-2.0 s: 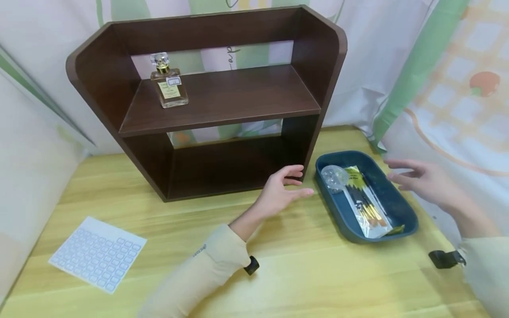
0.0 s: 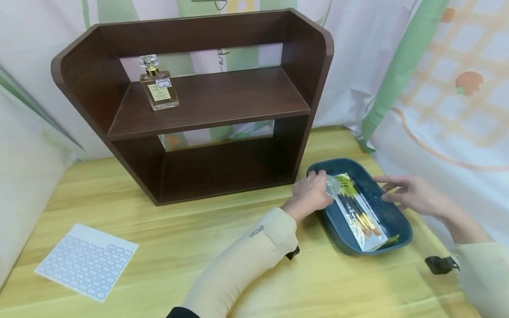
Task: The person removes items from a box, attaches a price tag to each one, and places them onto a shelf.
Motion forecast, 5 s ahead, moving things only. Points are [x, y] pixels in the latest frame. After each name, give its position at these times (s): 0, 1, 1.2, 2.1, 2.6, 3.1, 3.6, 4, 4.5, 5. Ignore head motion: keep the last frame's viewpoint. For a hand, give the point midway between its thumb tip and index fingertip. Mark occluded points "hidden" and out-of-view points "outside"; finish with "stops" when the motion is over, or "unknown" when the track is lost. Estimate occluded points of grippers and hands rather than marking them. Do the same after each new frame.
round clear plastic jar of metal pins: [332, 186] [339, 183] [340, 180] [308, 191] [269, 210] [240, 231] [226, 236] stops
left hand: [339, 189] [351, 182] [353, 178] [322, 190] [283, 208] [255, 228] [241, 233] [241, 233] [233, 233] [165, 232]
right hand: [388, 188] [388, 188] [388, 188] [385, 182] [383, 180] [384, 179] [383, 178] [381, 176] [378, 167] [332, 162]

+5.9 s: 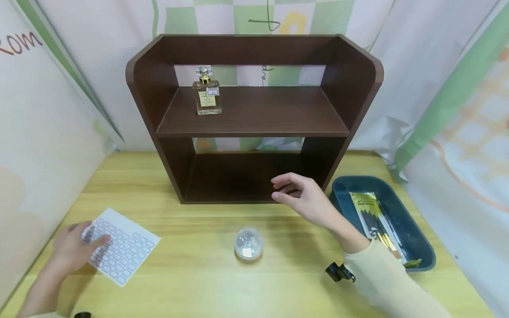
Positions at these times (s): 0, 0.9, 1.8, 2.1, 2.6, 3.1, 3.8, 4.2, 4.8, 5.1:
white sheet of blue-bordered labels: [117, 246] [130, 246] [186, 214] [194, 211] [201, 212] [186, 211] [194, 224] [192, 215] stops
left hand: [109, 226] [125, 224] [196, 206] [205, 206] [206, 200] [192, 188] [208, 209] [209, 212] [204, 210] [205, 210]
right hand: [282, 190] [248, 198] [225, 192] [218, 193] [221, 188] [223, 198] [219, 199] [218, 200] [214, 203] [214, 202]

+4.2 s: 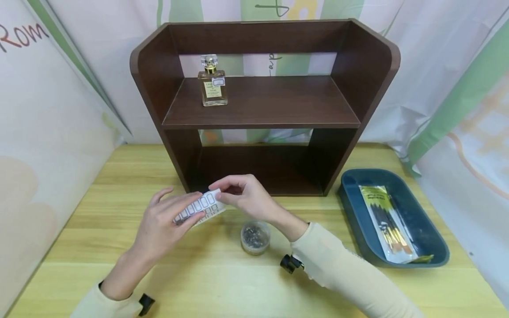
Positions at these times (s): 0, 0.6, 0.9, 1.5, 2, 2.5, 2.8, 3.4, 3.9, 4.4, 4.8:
white sheet of blue-bordered labels: [198, 208] [196, 210] [196, 209] [199, 210] [185, 215] [114, 207] [114, 222] [129, 235] stops
small price tag sticker: hidden [212, 195] [213, 194] [213, 198] [214, 202] [237, 204] [246, 208] [254, 212] [258, 216] [261, 224] [263, 229]
left hand: [215, 206] [211, 204] [211, 203] [213, 206] [198, 205] [124, 200] [122, 212] [153, 225] [158, 223] [218, 221] [253, 228]
right hand: [224, 194] [220, 196] [220, 196] [222, 199] [228, 202] [251, 203] [260, 208] [269, 212] [273, 217] [276, 225] [276, 232]

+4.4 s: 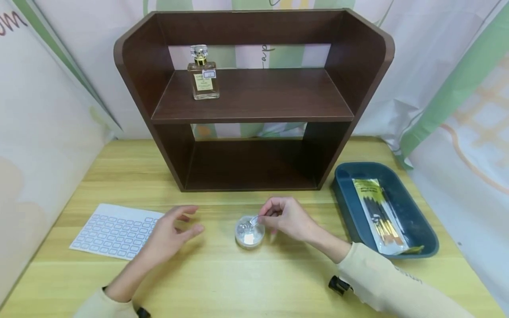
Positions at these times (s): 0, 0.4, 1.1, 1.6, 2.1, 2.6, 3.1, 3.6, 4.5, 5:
round clear plastic jar of metal pins: [250, 231] [250, 231] [249, 231] [249, 231] [249, 231] [249, 232] [249, 232] [250, 232] [252, 218] [268, 183]
small price tag sticker: [254, 220] [257, 225] [256, 225] [255, 223] [255, 224] [256, 224] [256, 224] [256, 224] [259, 209] [274, 174]
left hand: [211, 217] [247, 224] [256, 229] [257, 230] [257, 230] [258, 231] [260, 231] [261, 232] [265, 217] [278, 183]
right hand: [270, 220] [270, 227] [268, 226] [268, 223] [269, 220] [291, 186] [373, 111] [422, 43] [401, 37] [401, 38]

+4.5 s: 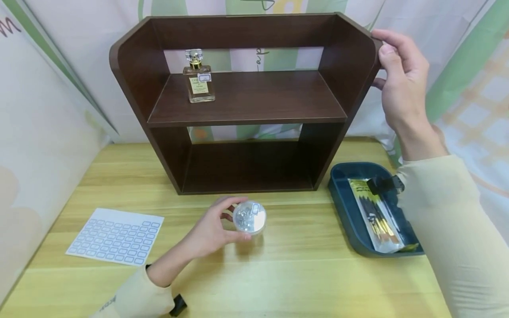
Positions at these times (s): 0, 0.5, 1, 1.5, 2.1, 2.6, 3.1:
round clear plastic jar of metal pins: [249, 218] [263, 184] [282, 132] [286, 87] [287, 82] stops
small price tag sticker: [255, 209] [270, 175] [288, 118] [291, 71] [291, 66] stops
left hand: [262, 218] [274, 183] [293, 129] [298, 80] [300, 73] [297, 74] [296, 71]

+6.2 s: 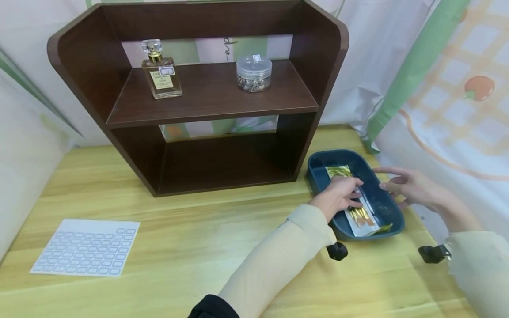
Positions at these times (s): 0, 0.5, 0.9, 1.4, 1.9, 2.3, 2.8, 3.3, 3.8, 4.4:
slim black and clear pen: [363, 195] [366, 195] [368, 192] [374, 191] [372, 191] [372, 191] [372, 192] [373, 190] [367, 184] [340, 188]
left hand: [371, 180] [372, 180] [374, 185] [379, 186] [379, 187] [380, 188] [380, 189] [380, 186] [374, 178] [348, 185]

